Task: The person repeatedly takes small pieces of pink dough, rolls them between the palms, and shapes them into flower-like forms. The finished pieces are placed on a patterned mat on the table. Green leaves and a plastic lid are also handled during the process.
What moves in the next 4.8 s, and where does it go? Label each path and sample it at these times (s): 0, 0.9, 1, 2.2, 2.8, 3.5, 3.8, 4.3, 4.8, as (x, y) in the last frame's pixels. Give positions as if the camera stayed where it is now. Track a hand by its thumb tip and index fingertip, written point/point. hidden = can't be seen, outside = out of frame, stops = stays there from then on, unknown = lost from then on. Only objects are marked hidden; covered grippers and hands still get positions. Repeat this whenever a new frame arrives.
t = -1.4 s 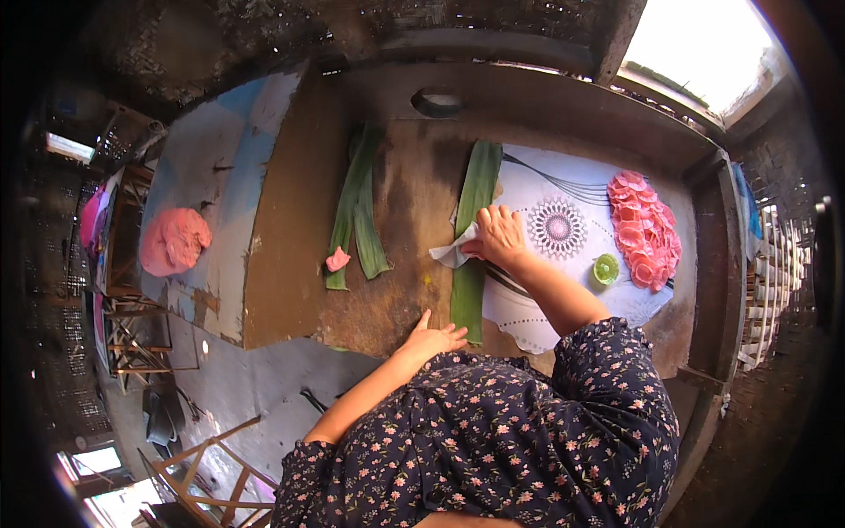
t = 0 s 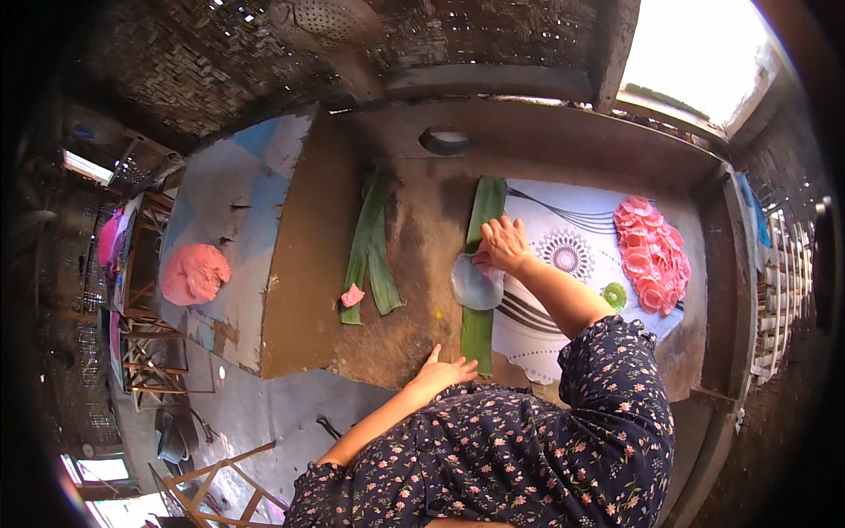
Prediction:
round translucent plastic sheet: (477, 281) (484, 290) (494, 299) (400, 384) stops
pleated pink dough flower: (485, 261) (504, 259) (519, 268) (407, 254) (430, 284) (437, 282) (468, 264) (436, 345) (437, 325)
left hand: (455, 381)/(471, 372) (477, 311)/(453, 279) (470, 306)/(454, 272) (394, 266)/(393, 243) (406, 292)/(412, 266) (411, 299)/(415, 271) (420, 299)/(423, 279) (418, 275)/(457, 309) (419, 281)/(453, 304)
right hand: (477, 264)/(487, 238) (518, 214)/(511, 226) (537, 223)/(527, 237) (420, 372)/(413, 305) (403, 370)/(401, 288) (411, 350)/(432, 271) (450, 308)/(455, 255) (450, 355)/(422, 293) (427, 332)/(441, 275)

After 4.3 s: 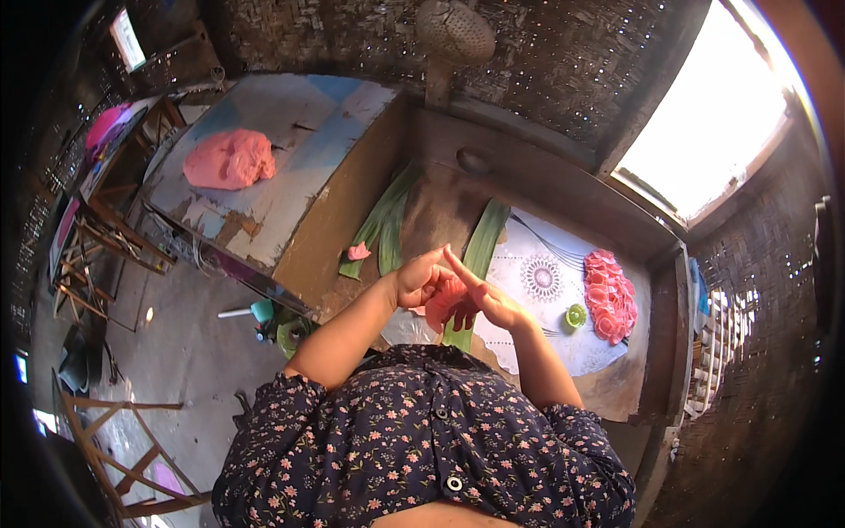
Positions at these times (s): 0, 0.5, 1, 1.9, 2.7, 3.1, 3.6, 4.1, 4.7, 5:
pleated pink dough flower: (448, 302) (447, 290) (442, 250) (455, 254) (457, 290) (456, 285) (460, 300) (454, 286) stops
left hand: (442, 245)/(463, 285) (440, 251)/(460, 280) (414, 227)/(446, 234) (411, 229)/(447, 239) (430, 222)/(459, 271) (448, 254)/(462, 269) (442, 313)/(461, 285) (449, 296)/(464, 274) (454, 310)/(463, 241) (455, 305)/(453, 224)
right hand: (486, 289)/(454, 251) (452, 282)/(463, 249) (487, 260)/(464, 260) (482, 256)/(480, 254) (476, 280)/(476, 275) (476, 282)/(475, 273) (473, 290)/(471, 282) (476, 292)/(475, 279) (464, 288)/(475, 269) (463, 285)/(468, 255)

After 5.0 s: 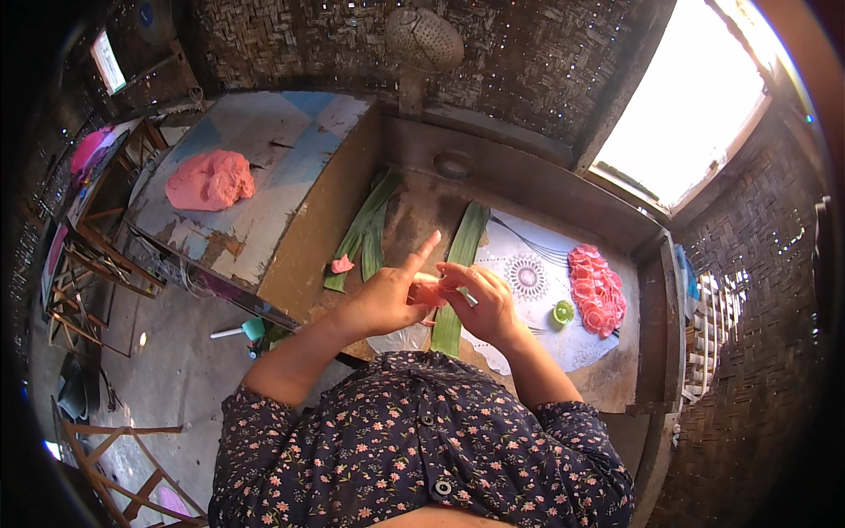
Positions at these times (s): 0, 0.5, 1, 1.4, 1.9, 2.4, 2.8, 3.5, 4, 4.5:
pleated pink dough flower: (429, 292) (445, 281) (447, 280) (446, 279) (450, 280) (448, 284) (442, 293) (508, 268) (516, 273) (516, 272)
left hand: (437, 310)/(430, 231) (426, 273)/(418, 237) (416, 267)/(430, 266) (426, 283)/(417, 258) (433, 290)/(416, 249) (423, 283)/(423, 267) (398, 263)/(438, 284) (384, 261)/(409, 273) (341, 282)/(368, 289) (379, 327)/(358, 315)
right hand: (444, 291)/(445, 260) (469, 269)/(460, 245) (457, 279)/(458, 246) (455, 284)/(461, 246) (449, 294)/(459, 248) (452, 294)/(454, 254) (455, 282)/(453, 255) (503, 259)/(515, 241) (529, 286)/(539, 263) (429, 303)/(435, 298)

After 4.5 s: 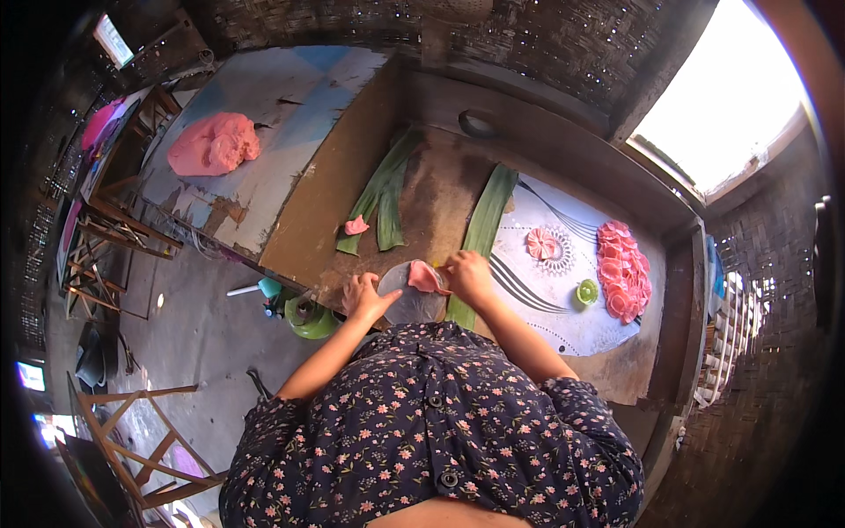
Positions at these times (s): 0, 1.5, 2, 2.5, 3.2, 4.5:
round translucent plastic sheet: (412, 293) (456, 277) (454, 276) (482, 219) (492, 249) (387, 265)
pleated pink dough piece: (424, 276) (471, 283) (474, 276) (507, 197) (527, 232) (444, 239)
left hand: (393, 292)/(373, 278) (441, 324)/(455, 325) (441, 334)/(447, 339) (430, 341)/(444, 343) (464, 261)/(450, 245) (433, 233)/(422, 218)
right hand: (447, 270)/(454, 264) (468, 284)/(484, 284) (462, 294)/(477, 273) (489, 212)/(501, 204) (523, 217)/(507, 234) (463, 266)/(462, 255)

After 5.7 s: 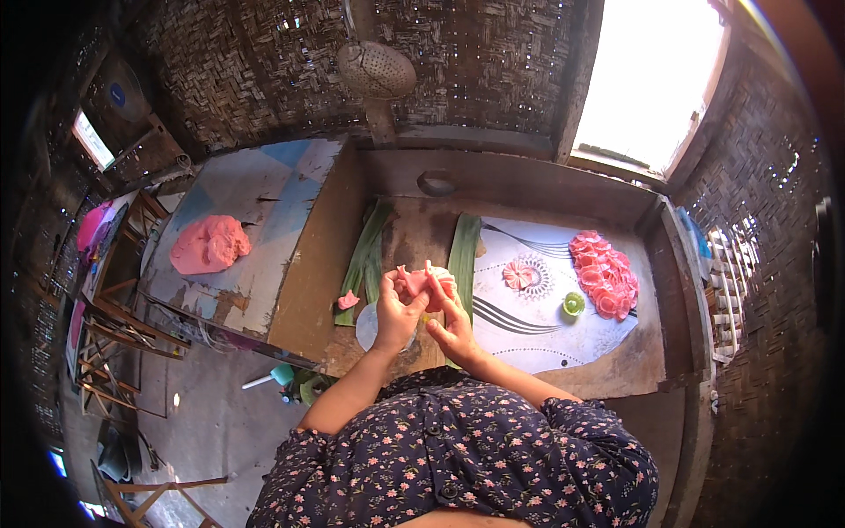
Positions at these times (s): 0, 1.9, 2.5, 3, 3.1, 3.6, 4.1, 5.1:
pleated pink dough piece: (425, 284) (426, 320) (409, 294) (402, 290) (397, 288) (398, 291) (407, 295) (419, 299)
tiny pink dough scrap: hidden hidden hidden (431, 303) (434, 335) (425, 337) stops
left hand: (427, 291)/(408, 271) (404, 286)/(431, 306) (374, 280)/(400, 279) (369, 279)/(393, 278) (366, 277)/(390, 276) (365, 281)/(391, 277) (373, 283)/(401, 281) (415, 296)/(413, 285)
right hand: (422, 327)/(433, 275) (444, 306)/(447, 275) (434, 315)/(439, 308) (430, 303)/(431, 298) (429, 306)/(430, 298) (427, 290)/(418, 288) (436, 287)/(431, 283) (432, 291)/(432, 283)

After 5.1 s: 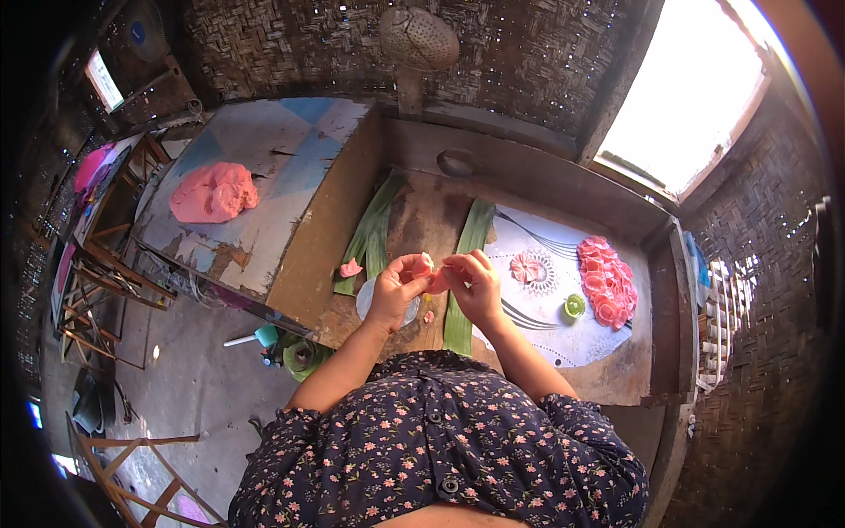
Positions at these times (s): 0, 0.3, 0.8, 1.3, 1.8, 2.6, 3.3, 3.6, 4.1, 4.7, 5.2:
pleated pink dough flower: (524, 268) (524, 268) (524, 268) (524, 268) (524, 268) (524, 268) (524, 268) (524, 268) (524, 268) (524, 267) (397, 287)
pleated pink dough piece: (430, 277) (425, 279) (430, 289) (430, 287) (431, 286) (429, 282) (420, 273) (423, 271) (536, 273) (529, 270) (405, 290)
left hand: (428, 273)/(426, 262) (430, 280)/(425, 262) (426, 287)/(431, 272) (426, 282)/(420, 260) (427, 283)/(420, 259) (430, 285)/(420, 261) (393, 257)/(418, 260) (385, 256)/(410, 259) (389, 262)/(410, 271) (385, 264)/(409, 269) (390, 244)/(417, 232)
right hand: (446, 271)/(447, 263) (441, 283)/(435, 258) (435, 282)/(430, 240) (436, 280)/(434, 239) (439, 280)/(436, 238) (438, 279)/(436, 236) (443, 305)/(427, 268) (437, 302)/(422, 267) (534, 269)/(538, 253) (528, 262)/(539, 254) (422, 282)/(419, 249)

